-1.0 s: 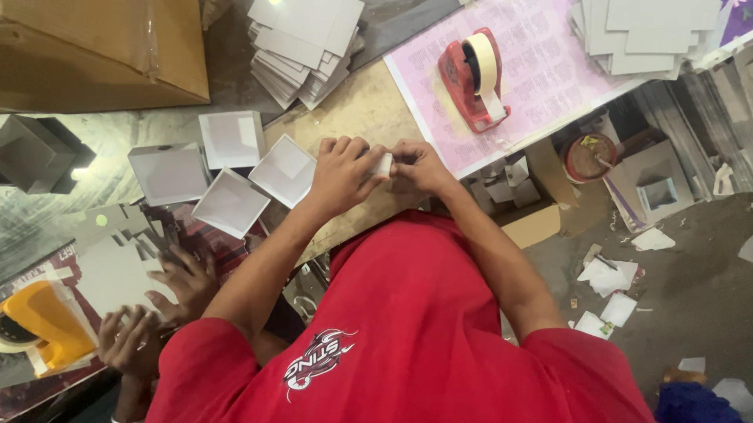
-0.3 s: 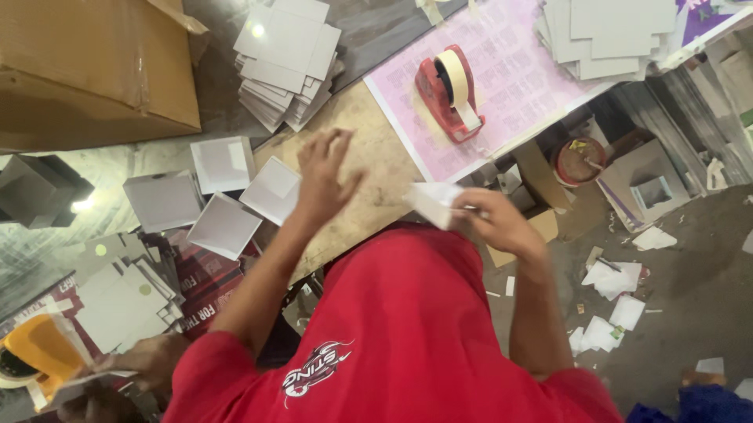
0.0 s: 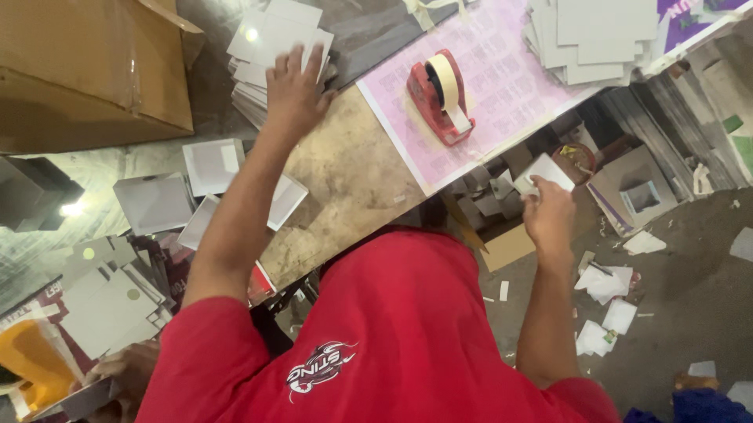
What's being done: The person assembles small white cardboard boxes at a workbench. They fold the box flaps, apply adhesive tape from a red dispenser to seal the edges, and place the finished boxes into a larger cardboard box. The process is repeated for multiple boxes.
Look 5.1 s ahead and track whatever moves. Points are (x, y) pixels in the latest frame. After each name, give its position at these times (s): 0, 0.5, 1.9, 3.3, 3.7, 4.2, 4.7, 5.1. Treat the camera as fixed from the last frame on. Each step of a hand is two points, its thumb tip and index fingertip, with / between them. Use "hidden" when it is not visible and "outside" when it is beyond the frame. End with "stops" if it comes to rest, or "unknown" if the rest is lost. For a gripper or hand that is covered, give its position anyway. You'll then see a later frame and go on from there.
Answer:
white cardboard box blank: (545, 177) (472, 222) (299, 172) (331, 139) (346, 147) (342, 156) (353, 148) (349, 152)
left hand: (331, 93)/(320, 46) (321, 40)/(285, 0) (256, 157)/(261, 129) (290, 131)/(284, 130) (318, 163)/(299, 144) (322, 153)/(330, 135) (341, 156)/(336, 124) (309, 139)/(307, 125)
right hand: (519, 197)/(526, 182) (474, 234)/(481, 219) (332, 171)/(341, 138) (356, 156)/(360, 110) (367, 134)/(367, 125) (358, 139)/(357, 131) (369, 141)/(366, 126) (376, 134)/(385, 110)

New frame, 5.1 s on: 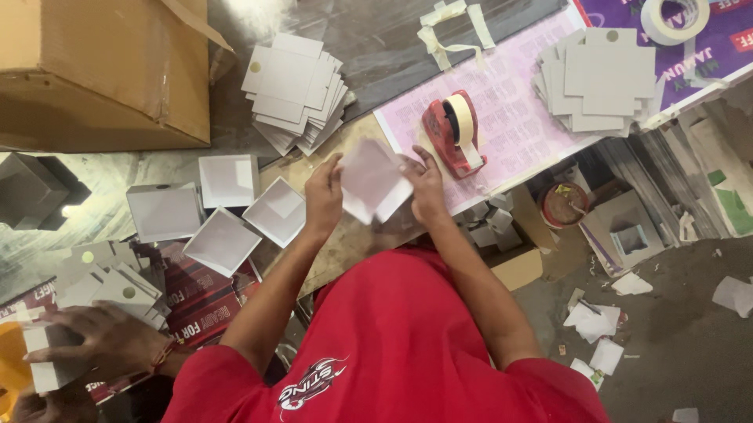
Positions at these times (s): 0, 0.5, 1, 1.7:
white cardboard box blank: (374, 181) (374, 163) (394, 167) (402, 170)
left hand: (340, 166)/(338, 152) (354, 172)/(328, 146) (394, 172)/(400, 149) (405, 181)/(409, 150)

